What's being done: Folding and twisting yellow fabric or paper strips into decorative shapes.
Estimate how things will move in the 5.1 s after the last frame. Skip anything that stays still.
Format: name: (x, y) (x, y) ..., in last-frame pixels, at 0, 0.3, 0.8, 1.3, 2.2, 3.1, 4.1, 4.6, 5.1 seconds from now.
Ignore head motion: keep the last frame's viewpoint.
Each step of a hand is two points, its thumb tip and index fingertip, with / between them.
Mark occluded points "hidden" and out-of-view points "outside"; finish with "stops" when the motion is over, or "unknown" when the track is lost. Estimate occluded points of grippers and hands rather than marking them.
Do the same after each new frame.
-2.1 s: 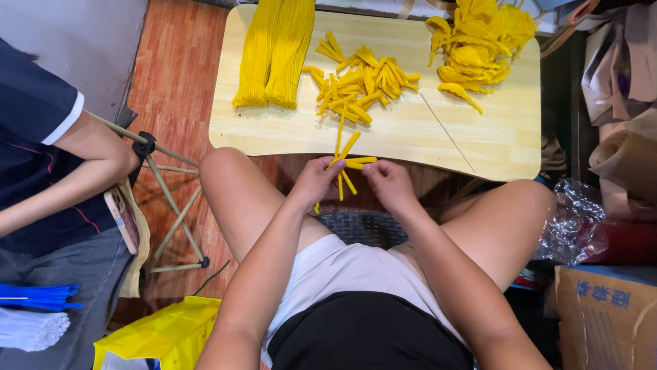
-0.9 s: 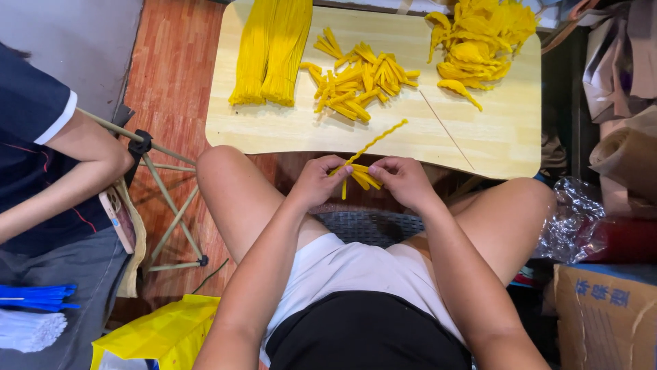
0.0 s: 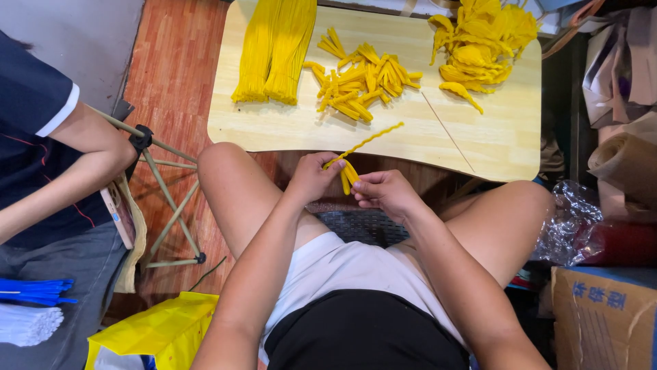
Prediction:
yellow pipe-cleaner petal with twisted stem: (348, 170) (350, 167) (349, 164) (350, 164) (348, 169) (352, 168) (356, 186) (352, 178) (348, 173)
left hand: (341, 164)/(342, 166) (344, 170)/(344, 166) (348, 166)/(345, 157) (346, 170)/(343, 167) (348, 159)/(347, 163) (345, 168)/(346, 163) (350, 184)/(363, 176) (346, 174)/(356, 160) (348, 174)/(353, 158)
right hand: (355, 185)/(355, 183) (361, 178)/(361, 176) (357, 175)/(355, 173) (357, 175)/(358, 172) (350, 180)/(347, 177) (354, 179)/(349, 180) (374, 167)/(371, 166) (359, 176)/(355, 174) (348, 180)/(348, 174)

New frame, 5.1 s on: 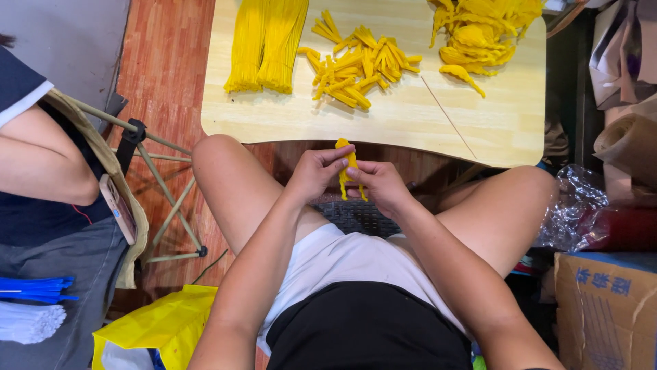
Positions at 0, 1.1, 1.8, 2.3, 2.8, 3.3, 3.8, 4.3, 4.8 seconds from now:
yellow pipe-cleaner petal with twisted stem: (347, 162) (342, 165) (341, 168) (357, 158) (350, 151) (345, 151) (343, 148) (338, 146) (339, 141)
left hand: (347, 163)/(352, 147) (329, 145)/(340, 141) (338, 147)/(339, 152) (360, 172)/(369, 153) (353, 165)/(359, 143) (352, 161)/(353, 143) (350, 158)/(350, 140) (341, 151)/(341, 134) (343, 149)/(341, 131)
right hand: (348, 169)/(347, 164) (347, 173)/(339, 170) (341, 176)/(341, 168) (360, 165)/(357, 163) (365, 157)/(365, 149) (359, 161)/(361, 155) (357, 159)/(358, 152) (338, 171)/(350, 146) (349, 155)/(355, 140)

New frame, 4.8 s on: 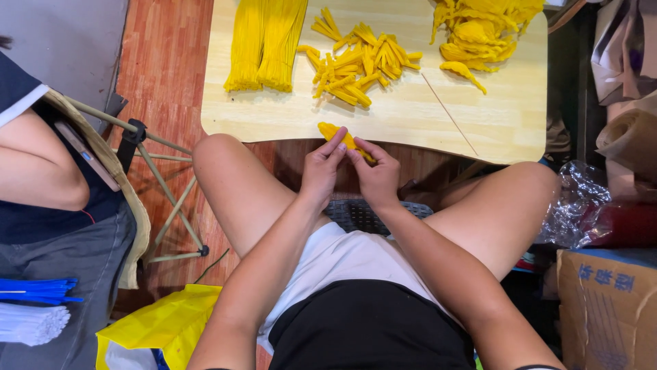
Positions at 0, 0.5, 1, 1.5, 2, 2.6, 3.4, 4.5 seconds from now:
yellow pipe-cleaner petal with twisted stem: (340, 139) (337, 168) (338, 167) (335, 180) (345, 172) (340, 165) (348, 169) (352, 188)
left hand: (344, 147)/(342, 129) (337, 160)/(335, 172) (342, 166)/(343, 178) (349, 172)/(346, 188) (352, 178)/(346, 191) (340, 171)/(340, 183) (361, 169)/(357, 175) (368, 180)/(366, 194)
right hand: (350, 152)/(356, 138) (350, 174)/(351, 159) (351, 172)/(351, 158) (351, 177)/(348, 173) (357, 177)/(356, 166) (369, 172)/(370, 170) (379, 168)/(373, 170) (369, 176)/(371, 170)

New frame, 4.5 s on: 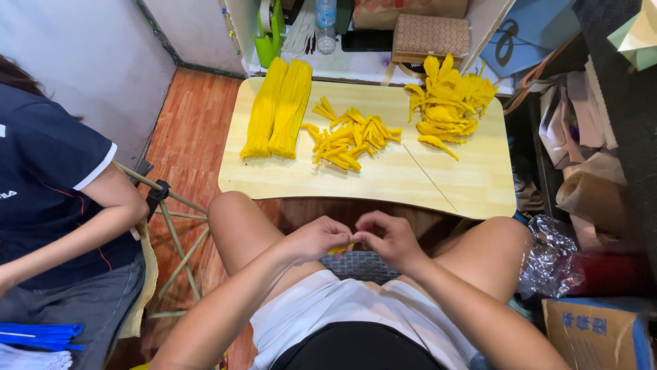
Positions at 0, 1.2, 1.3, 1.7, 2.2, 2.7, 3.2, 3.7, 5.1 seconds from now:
yellow pipe-cleaner petal with twisted stem: (340, 248) (342, 237) (338, 229) (351, 216) (352, 224) (348, 222) (348, 226) (347, 220) (344, 222)
left hand: (354, 240)/(352, 253) (347, 241)/(346, 243) (347, 239)/(343, 231) (360, 222)/(353, 201) (354, 215)/(351, 208) (350, 227)/(349, 214) (351, 234)/(352, 218) (353, 223)/(352, 213) (351, 219)/(349, 206)
right hand: (354, 237)/(356, 232) (353, 240)/(349, 246) (352, 238)/(347, 244) (350, 231)/(348, 244) (352, 235)/(347, 247) (355, 233)/(351, 245) (355, 240)/(354, 252) (351, 232)/(350, 246) (350, 234)/(348, 244)

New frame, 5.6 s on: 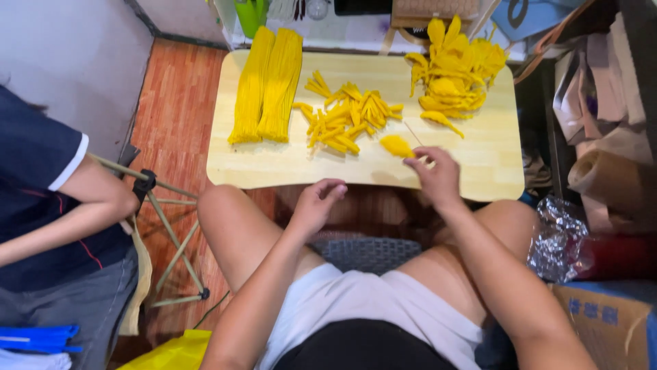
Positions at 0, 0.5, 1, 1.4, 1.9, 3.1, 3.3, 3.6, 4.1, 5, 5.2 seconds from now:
yellow pipe-cleaner petal with twisted stem: (397, 147) (462, 72) (454, 74) stops
yellow pipe-cleaner tuft with twisted stem: hidden hidden hidden hidden (374, 115) (353, 214) (354, 213) (360, 209) (372, 202) (355, 216) (350, 209)
left hand: (344, 189)/(346, 183) (342, 188)/(343, 186) (341, 167)/(343, 162) (315, 158)/(315, 155) (311, 164)/(312, 160) (344, 204)/(346, 203) (347, 204)/(348, 200) (343, 206)/(345, 196) (328, 193)/(328, 192) (345, 208)/(348, 210) (344, 210)/(346, 214)
right hand: (406, 161)/(414, 151) (468, 83)/(482, 70) (386, 129)/(388, 122) (341, 144)/(338, 135) (381, 125)/(384, 117) (401, 181)/(401, 185) (363, 204)/(360, 199) (354, 205)/(356, 199) (376, 190)/(372, 190) (349, 212)/(352, 212) (349, 216)/(353, 216)

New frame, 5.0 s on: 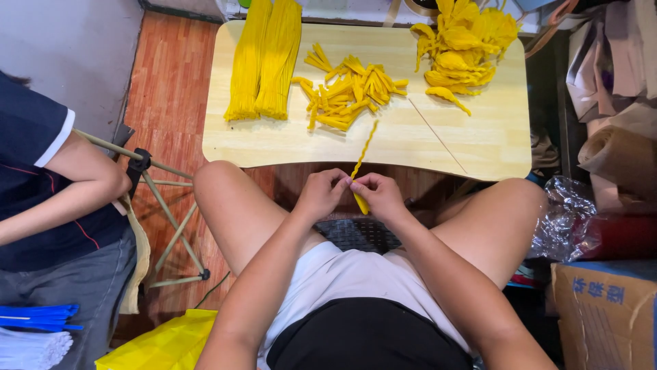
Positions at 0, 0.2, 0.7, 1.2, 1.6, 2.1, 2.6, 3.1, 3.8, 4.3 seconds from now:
yellow pipe-cleaner tuft with twisted stem: (357, 189) (352, 182) (351, 181) (345, 176) (345, 173) (345, 175) (346, 175) (341, 176) (342, 173) (348, 178)
left hand: (347, 181)/(349, 183) (346, 184)/(348, 188) (342, 174)/(345, 176) (339, 166)/(343, 167) (350, 176)/(352, 163) (350, 179)/(350, 166) (345, 176)/(348, 162) (351, 189)/(352, 170) (346, 178)/(346, 163) (348, 186)/(348, 173)
right hand: (351, 186)/(353, 186) (351, 189)/(354, 189) (356, 186)/(359, 177) (356, 187)/(359, 182) (360, 181)/(359, 184) (367, 176)/(364, 182) (358, 182)/(365, 173) (354, 193)/(354, 194) (360, 187)/(359, 193) (366, 188)/(367, 200)

